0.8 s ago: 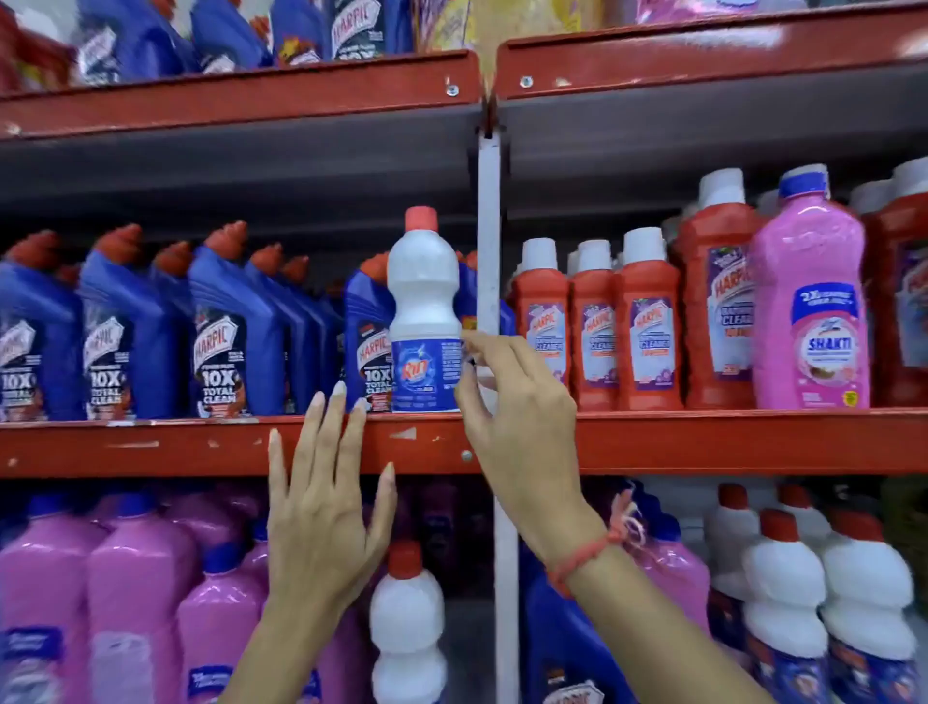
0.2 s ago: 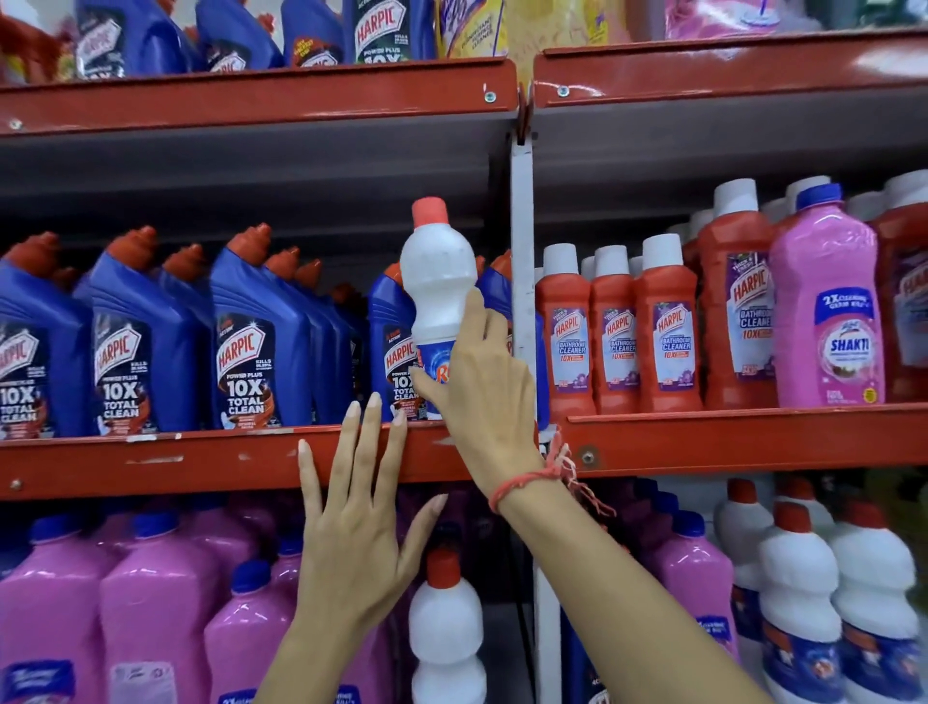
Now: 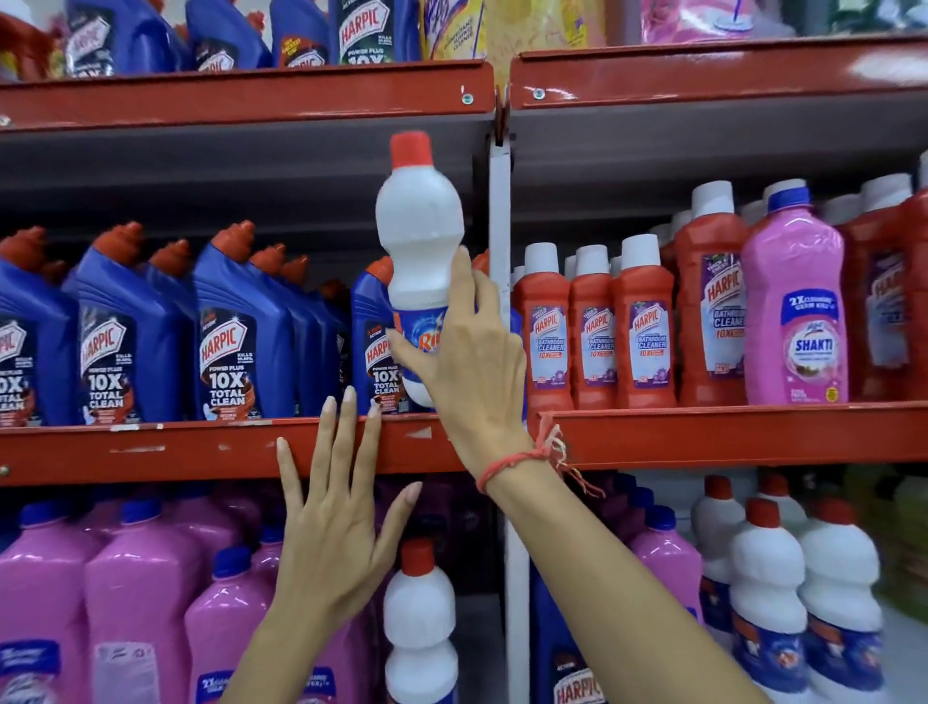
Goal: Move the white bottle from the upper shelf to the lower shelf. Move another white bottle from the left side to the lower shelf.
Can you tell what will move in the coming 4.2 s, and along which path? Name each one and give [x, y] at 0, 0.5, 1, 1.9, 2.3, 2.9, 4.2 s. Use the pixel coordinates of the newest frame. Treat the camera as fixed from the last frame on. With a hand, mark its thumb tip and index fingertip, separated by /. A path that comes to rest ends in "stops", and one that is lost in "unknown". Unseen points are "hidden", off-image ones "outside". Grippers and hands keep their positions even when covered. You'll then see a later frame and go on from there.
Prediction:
white bottle with red cap: [425, 270] [673, 365] [836, 580] [911, 636] outside stops
white bottle with red cap: [420, 640] [420, 640] [420, 640] [420, 640] [420, 640] [420, 640] [831, 660]
left hand: [411, 481]/[371, 406] [593, 595]/[559, 518] outside/[720, 660] outside/[713, 698] outside outside outside
right hand: [391, 322]/[467, 241] [635, 442]/[707, 351] [834, 659]/[855, 558] outside/[919, 622] outside/[891, 656] outside/[464, 636] outside/[845, 657]

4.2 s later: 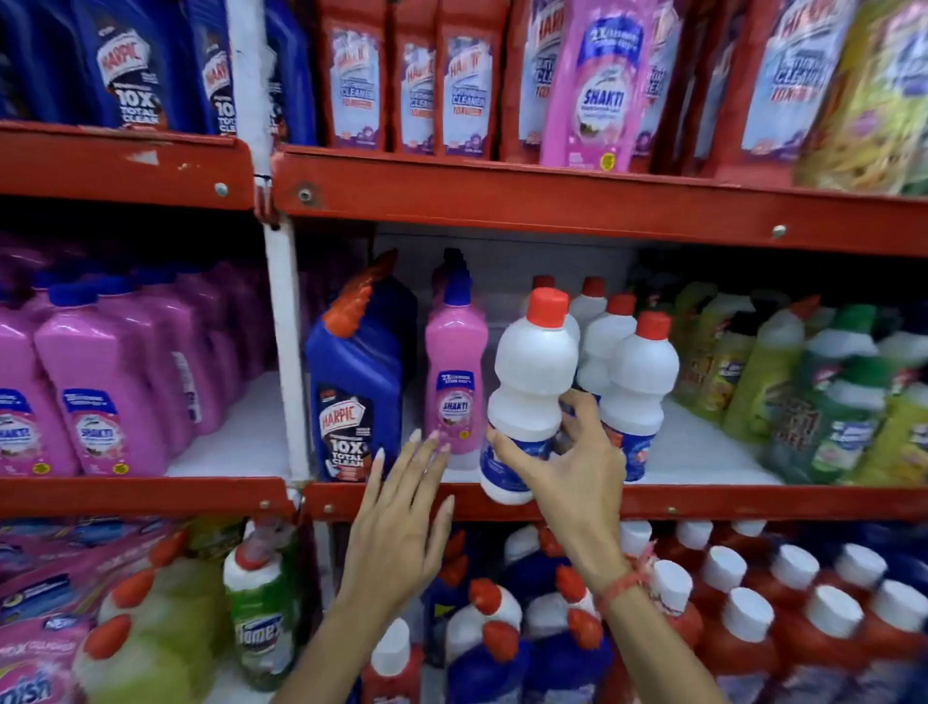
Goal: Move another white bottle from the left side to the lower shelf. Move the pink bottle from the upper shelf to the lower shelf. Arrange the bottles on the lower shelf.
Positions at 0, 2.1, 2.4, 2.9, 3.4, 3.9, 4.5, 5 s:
white bottle with red cap: [528, 395] [555, 395] stops
pink Shakti bottle with blue cap: [600, 65] outside [632, 123] [479, 382] [464, 390] stops
left hand: [450, 497]/[448, 448] [449, 494]/[424, 433] [438, 503]/[423, 440] [422, 527]/[409, 458] [419, 528]/[411, 458] [495, 497]/[484, 441] [648, 427]/[622, 401] [573, 431]/[563, 407]
right hand: [491, 434]/[543, 395] [590, 11]/outside [540, 194]/[653, 159] [426, 430]/[505, 383] [421, 438]/[489, 390] [561, 428]/[564, 415] [691, 416]/[640, 413] [675, 417]/[638, 406]

